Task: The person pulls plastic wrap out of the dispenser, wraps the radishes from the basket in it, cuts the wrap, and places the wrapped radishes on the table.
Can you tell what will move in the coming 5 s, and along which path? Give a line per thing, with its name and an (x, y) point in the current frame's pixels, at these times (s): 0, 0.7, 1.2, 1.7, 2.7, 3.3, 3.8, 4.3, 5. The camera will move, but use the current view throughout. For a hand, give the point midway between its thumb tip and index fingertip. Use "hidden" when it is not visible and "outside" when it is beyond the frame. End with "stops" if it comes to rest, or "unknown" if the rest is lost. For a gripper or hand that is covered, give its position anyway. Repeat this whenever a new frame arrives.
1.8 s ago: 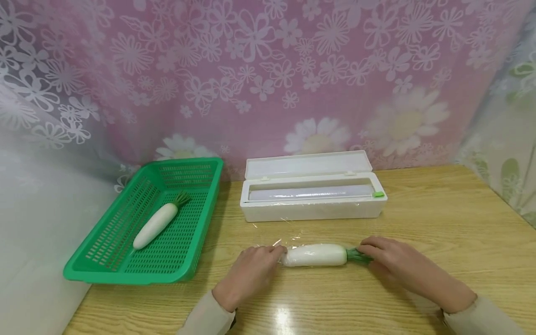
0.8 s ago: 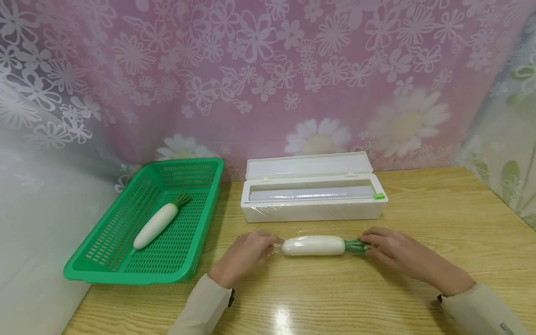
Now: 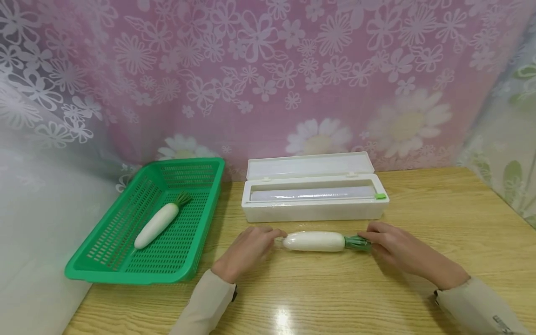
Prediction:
white radish with green top: (320, 242) (317, 236) (317, 232) (317, 227) (319, 230) (325, 227) stops
clear plastic wrap sheet: (317, 231) (313, 227) (315, 224) (316, 222) (317, 226) (328, 218) stops
left hand: (283, 238) (283, 232) (284, 229) (287, 227) (302, 220) (329, 213) (350, 208) (375, 196) (385, 196)
right hand: (369, 240) (362, 237) (362, 230) (358, 225) (384, 198) (381, 190) (378, 193) (374, 192) (378, 196)

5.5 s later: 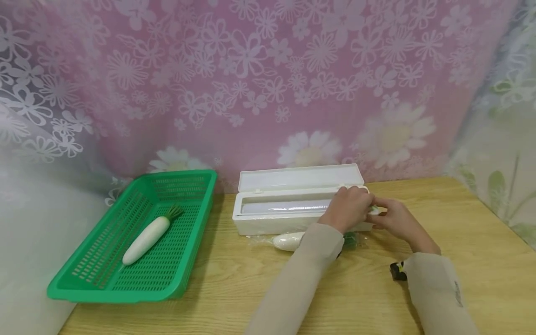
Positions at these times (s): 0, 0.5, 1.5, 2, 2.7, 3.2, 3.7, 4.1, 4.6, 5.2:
green sliding cutter: (372, 208) (369, 208) (345, 209) (309, 210) (256, 209) (247, 211) (237, 213) hidden hidden hidden
clear plastic wrap sheet: (289, 237) (289, 237) (289, 237) (289, 237) (289, 237) (289, 237) (289, 237) (289, 237) (289, 237) (308, 232)
left hand: (375, 210) (373, 211) (348, 210) (314, 210) (264, 212) (255, 213) (250, 212) (251, 211) (257, 213) (261, 216)

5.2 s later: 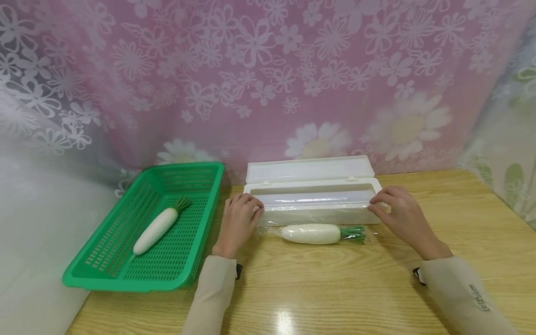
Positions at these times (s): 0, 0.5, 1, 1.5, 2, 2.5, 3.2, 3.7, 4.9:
clear plastic wrap sheet: (316, 225) (313, 224) (314, 224) (313, 222) (315, 225) (315, 230) (315, 230) (315, 228) (313, 236)
left hand: (269, 209) (267, 209) (266, 209) (266, 210) (266, 221) (266, 231) (266, 242) (273, 226) (279, 233)
right hand: (374, 207) (376, 207) (378, 205) (374, 207) (381, 219) (382, 232) (373, 247) (374, 232) (369, 236)

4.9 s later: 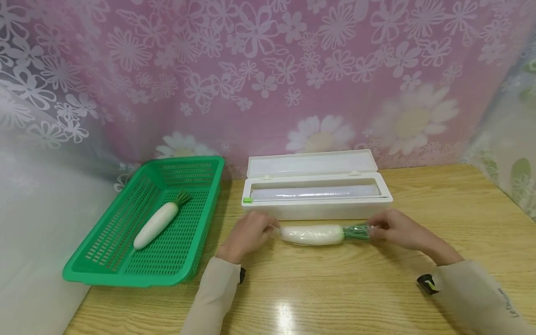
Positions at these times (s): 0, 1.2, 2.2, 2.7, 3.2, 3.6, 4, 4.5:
white radish with green top: (318, 234) (324, 229) (341, 223) (372, 225) (392, 217) (404, 212) (411, 219) (414, 224)
clear plastic wrap sheet: (318, 234) (324, 229) (341, 223) (372, 225) (392, 217) (404, 212) (411, 219) (415, 227)
left hand: (281, 229) (289, 227) (307, 222) (339, 233) (360, 234) (381, 238) (411, 256) (442, 273)
right hand: (372, 232) (379, 225) (396, 224) (424, 211) (431, 195) (436, 184) (427, 176) (411, 185)

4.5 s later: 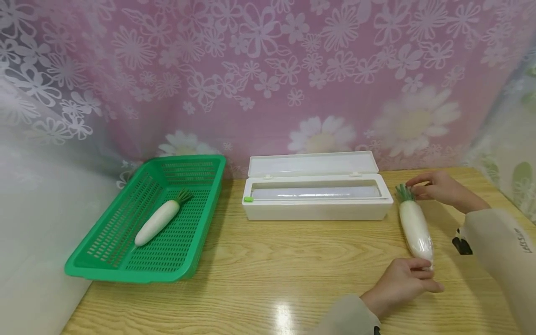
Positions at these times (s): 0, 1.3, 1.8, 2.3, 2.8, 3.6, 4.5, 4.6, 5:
left hand: (442, 276) (431, 282) (386, 263) (342, 237) (305, 211) (274, 192) (271, 200) stops
right hand: (412, 187) (418, 188) (416, 190) (409, 195) (395, 196) (382, 194) (378, 194) (378, 193) (379, 187)

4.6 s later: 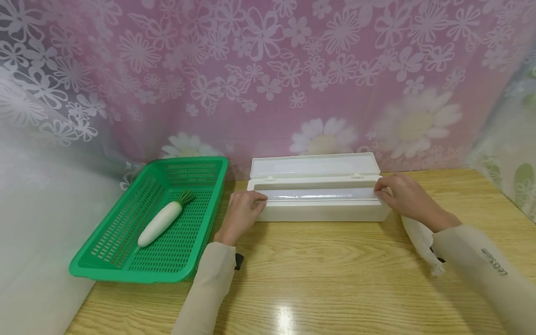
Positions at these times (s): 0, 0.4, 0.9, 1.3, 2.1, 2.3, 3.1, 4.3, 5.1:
clear plastic wrap sheet: (320, 195) (322, 194) (328, 193) (325, 191) (316, 191) (315, 190) (316, 183) (319, 167) (322, 148)
left hand: (274, 201) (276, 199) (302, 193) (288, 192) (269, 190) (267, 190) (263, 175) (255, 141) (243, 105)
right hand: (379, 194) (381, 189) (381, 187) (380, 184) (373, 187) (373, 187) (380, 168) (398, 129) (419, 80)

